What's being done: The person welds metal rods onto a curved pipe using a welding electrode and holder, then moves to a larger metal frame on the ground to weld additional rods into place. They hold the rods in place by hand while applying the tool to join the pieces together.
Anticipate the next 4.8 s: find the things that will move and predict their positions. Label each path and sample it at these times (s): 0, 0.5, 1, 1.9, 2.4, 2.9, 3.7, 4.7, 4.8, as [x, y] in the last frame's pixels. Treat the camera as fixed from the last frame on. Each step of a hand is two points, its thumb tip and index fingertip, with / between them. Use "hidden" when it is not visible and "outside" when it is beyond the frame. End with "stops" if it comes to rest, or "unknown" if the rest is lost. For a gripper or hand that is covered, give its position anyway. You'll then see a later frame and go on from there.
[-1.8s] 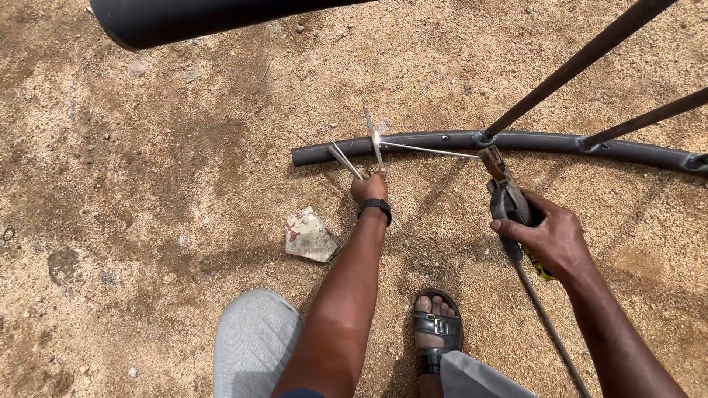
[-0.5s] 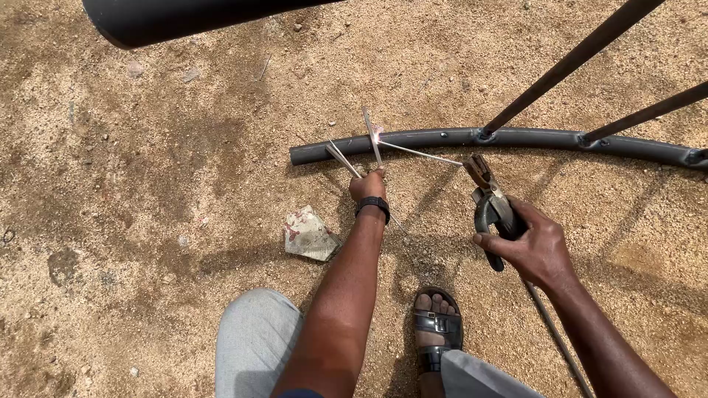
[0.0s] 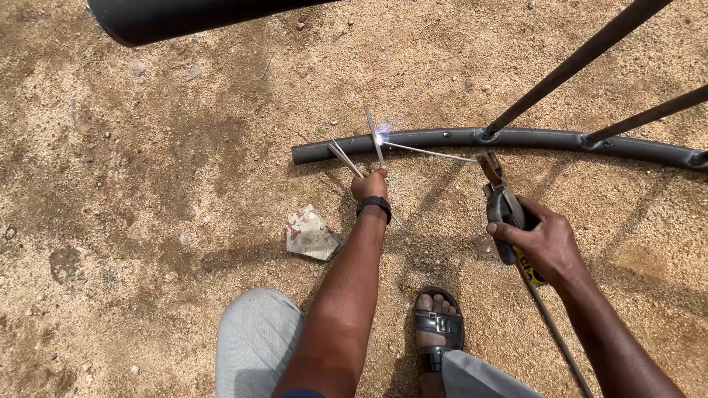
black and yellow electrode holder: [506, 208] [509, 205] [489, 227] [358, 257] [353, 253] [349, 261] stops
short metal rod: [342, 158] [343, 158] [348, 157] [212, 200] [213, 199] [220, 193] [247, 183] stops
thin welding electrode: [347, 158] [348, 158] [353, 158] [242, 223] [241, 224] [250, 221] stops
thin welding electrode: [429, 151] [433, 151] [459, 129] [349, 181] stops
left hand: [381, 171]/[372, 173] [383, 169]/[371, 173] [379, 170]/[369, 178] [246, 195]/[255, 210] [246, 196]/[254, 211] [258, 196]/[264, 208] [260, 204]/[273, 204] stops
right hand: [492, 234]/[518, 204] [499, 224]/[518, 203] [471, 245]/[483, 220] [366, 274]/[368, 251] [360, 270]/[362, 251] [346, 274]/[357, 257] [339, 272]/[347, 268] [349, 276]/[355, 274] [350, 275]/[356, 273]

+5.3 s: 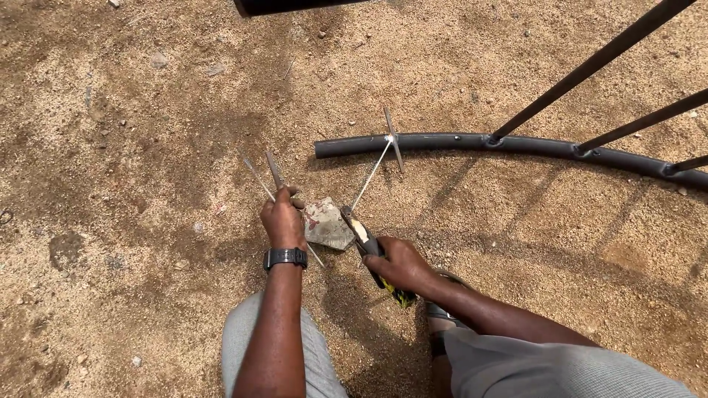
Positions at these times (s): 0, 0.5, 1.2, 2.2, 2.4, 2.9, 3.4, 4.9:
right hand: [373, 259]/[376, 259] [371, 261]/[377, 260] [374, 261]/[380, 261] [373, 261]/[379, 259] [374, 260]/[379, 258] [376, 258]/[382, 256] [376, 257]/[381, 252] [376, 253]/[379, 241]

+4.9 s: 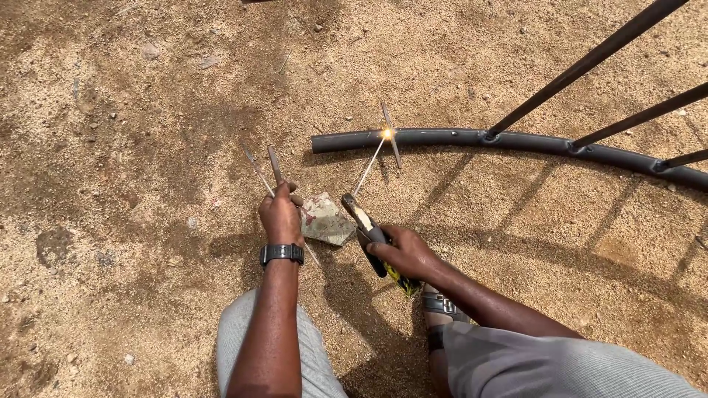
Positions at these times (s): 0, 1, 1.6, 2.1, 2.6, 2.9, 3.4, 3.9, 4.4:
black and yellow electrode holder: [374, 234] [377, 234] [377, 233] [560, 263] outside outside outside outside outside
short metal rod: [275, 167] [275, 167] [271, 161] [332, 135] outside outside outside outside outside
thin welding electrode: [279, 202] [278, 202] [271, 207] [317, 204] [404, 46] [400, 41] [401, 37] [407, 40] [407, 37]
thin welding electrode: [370, 166] [372, 166] [366, 157] [456, 200] outside outside outside outside outside
left hand: [284, 187]/[295, 186] [283, 186]/[294, 186] [272, 184]/[284, 182] [345, 178]/[347, 164] [450, 26]/[451, 22] [446, 16]/[445, 21] [444, 6]/[437, 20] [450, 12]/[444, 26] [449, 9]/[442, 23]
right hand: [374, 248]/[377, 236] [376, 247]/[379, 234] [378, 255]/[384, 231] [589, 298]/[579, 240] outside outside outside outside outside

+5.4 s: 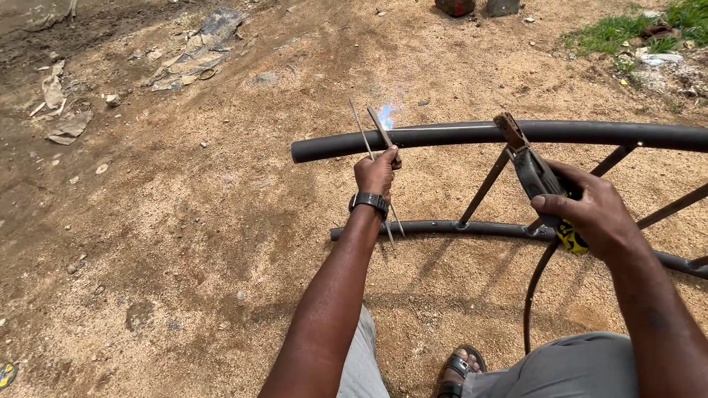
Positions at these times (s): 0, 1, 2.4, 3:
black and yellow electrode holder: [537, 180] [535, 178] [537, 176] [497, 212]
left hand: [394, 149]/[393, 155] [389, 149]/[391, 157] [387, 148]/[389, 157] [393, 159]/[388, 170]
right hand: [537, 204]/[553, 169] [532, 205]/[548, 164] [542, 188]/[535, 167] [475, 232]/[501, 204]

